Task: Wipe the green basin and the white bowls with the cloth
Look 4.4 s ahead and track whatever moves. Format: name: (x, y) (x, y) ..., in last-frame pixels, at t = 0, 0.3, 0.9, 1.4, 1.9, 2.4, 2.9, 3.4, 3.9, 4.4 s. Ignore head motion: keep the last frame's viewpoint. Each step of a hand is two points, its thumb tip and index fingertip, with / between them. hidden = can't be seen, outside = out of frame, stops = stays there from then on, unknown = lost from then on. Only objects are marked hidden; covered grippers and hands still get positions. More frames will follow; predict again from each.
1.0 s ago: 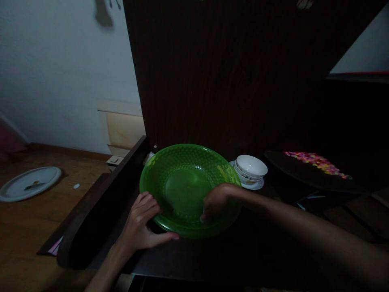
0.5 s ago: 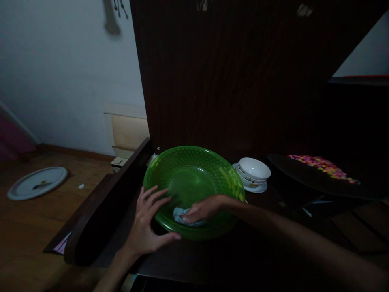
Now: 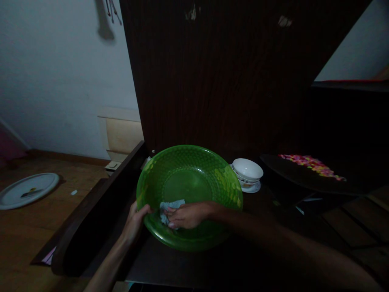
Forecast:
green plastic basin: (190, 196) (187, 195) (181, 193) (180, 192) (179, 190) (180, 189) (182, 188) (189, 191) (190, 190) (192, 196)
light blue cloth: (171, 212) (162, 196) (164, 165) (192, 158) (210, 184) (177, 218) (145, 189) (162, 168) (175, 151) (155, 165)
left hand: (153, 207)/(150, 208) (147, 209)/(145, 209) (141, 210)/(140, 203) (142, 210)/(142, 203) (143, 207)/(141, 199) (142, 205)/(141, 196) (144, 207)/(143, 203) (150, 209)/(149, 208) (153, 208)/(151, 208) (151, 206)/(151, 203)
right hand: (170, 228)/(169, 230) (166, 209)/(154, 203) (170, 172)/(157, 169) (191, 168)/(186, 160) (198, 200)/(204, 189) (172, 230)/(169, 226) (142, 185)/(128, 197) unknown

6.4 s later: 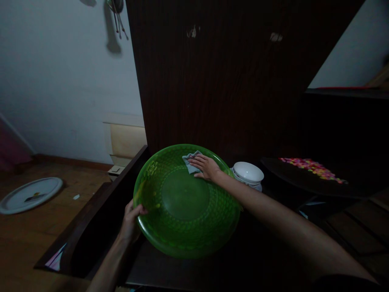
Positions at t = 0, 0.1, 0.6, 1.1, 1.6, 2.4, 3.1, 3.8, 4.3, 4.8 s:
green plastic basin: (187, 200) (186, 200) (185, 196) (185, 195) (189, 195) (180, 190) (178, 192) stops
light blue cloth: (193, 162) (196, 163) (210, 170) (214, 209) (160, 219) (178, 220) (197, 222) (186, 236) (182, 233) (190, 235)
left hand: (146, 210)/(143, 209) (146, 209)/(143, 209) (146, 207)/(144, 204) (144, 206)/(143, 204) (145, 206)/(143, 205) (144, 207)/(141, 204) (144, 201)/(142, 196) (145, 199)/(141, 190) (136, 195)/(129, 186) (157, 212)/(155, 227)
right hand: (193, 175)/(186, 165) (194, 177)/(188, 165) (205, 187)/(203, 170) (205, 231)/(207, 211) (152, 225)/(143, 219) unknown

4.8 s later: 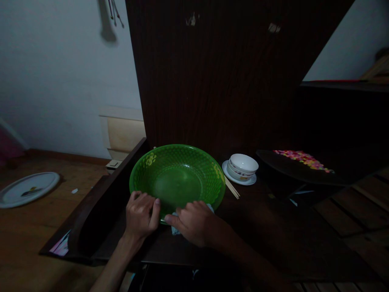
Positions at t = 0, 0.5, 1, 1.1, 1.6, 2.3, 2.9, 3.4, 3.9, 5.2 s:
green plastic basin: (177, 183) (177, 183) (183, 188) (184, 187) (184, 185) (186, 183) (186, 187) (186, 190) (186, 191) (192, 188)
light blue cloth: (188, 219) (178, 221) (214, 213) (217, 206) (215, 209) (201, 217) (224, 192) (223, 200) (222, 209) (231, 198)
left hand: (157, 198)/(156, 212) (156, 198)/(154, 214) (154, 194)/(145, 207) (154, 192)/(144, 204) (172, 204)/(170, 212) (181, 202)/(175, 217) (165, 196)/(154, 210) (159, 192)/(153, 206) (189, 213)/(188, 224) (172, 204)/(172, 213)
right hand: (165, 223)/(177, 223) (150, 231)/(165, 220) (199, 223)/(210, 221) (203, 217)/(214, 218) (192, 215)/(203, 218) (182, 225)/(196, 221) (217, 203)/(223, 208) unknown

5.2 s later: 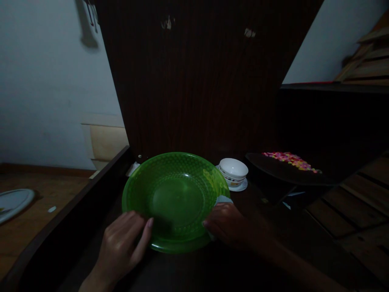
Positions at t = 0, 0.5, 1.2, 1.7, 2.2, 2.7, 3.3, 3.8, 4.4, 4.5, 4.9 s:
green plastic basin: (176, 201) (176, 199) (175, 202) (177, 199) (176, 198) (175, 201) (177, 198) (178, 201) (177, 200) (178, 200) (183, 196)
light blue cloth: (220, 209) (199, 230) (217, 205) (215, 217) (193, 236) (217, 206) (203, 232) (202, 236) (218, 208) (218, 211) (201, 230)
left hand: (151, 223)/(151, 234) (179, 228)/(178, 242) (152, 220)/(145, 238) (165, 228)/(169, 234) (172, 226)/(169, 241) (152, 217)/(143, 234) (177, 233)/(176, 248) (169, 223)/(165, 239) (148, 213)/(146, 226) (150, 216)/(153, 222) (178, 229)/(177, 241)
right hand: (205, 221)/(214, 232) (177, 259)/(188, 240) (208, 212)/(220, 220) (193, 228)/(208, 235) (177, 257)/(191, 240) (207, 215)/(221, 223) (179, 242)/(192, 244) (192, 243)/(205, 240) (207, 215)/(220, 224) (204, 220)/(216, 228) (178, 243)/(192, 240)

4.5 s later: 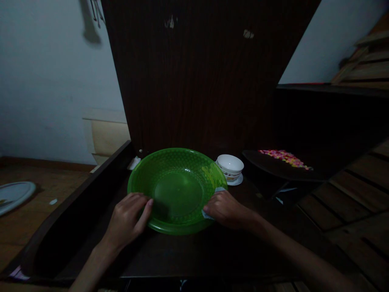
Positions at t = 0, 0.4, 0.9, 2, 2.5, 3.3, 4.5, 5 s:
light blue cloth: (214, 202) (198, 218) (205, 220) (196, 224) (204, 222) (203, 220) (216, 197) (208, 216)
left hand: (152, 203)/(154, 209) (177, 215)/(176, 226) (162, 212)/(156, 226) (179, 215)/(174, 229) (164, 212)/(158, 229) (156, 211)/(153, 224) (150, 207)/(142, 223) (181, 223)/(181, 231)
right hand: (201, 209)/(212, 217) (177, 228)/(189, 227) (201, 224)/(208, 227) (177, 235)/(191, 233) (201, 219)/(213, 225) (191, 228)/(198, 238) (205, 209)/(217, 217) (188, 228)/(202, 233)

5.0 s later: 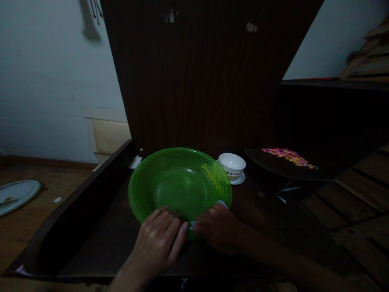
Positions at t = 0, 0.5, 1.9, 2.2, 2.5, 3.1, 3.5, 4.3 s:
light blue cloth: (210, 216) (207, 218) (207, 215) (217, 194) (215, 200) (209, 214) (205, 217) (217, 201)
left hand: (182, 223)/(182, 230) (176, 220)/(170, 232) (169, 218)/(163, 232) (155, 209)/(145, 226) (155, 208)/(155, 218) (189, 217)/(185, 229) (178, 216)/(173, 232) (157, 213)/(153, 225)
right hand: (189, 227)/(203, 232) (201, 230)/(211, 226) (201, 233)/(211, 225) (209, 205)/(218, 211) unknown

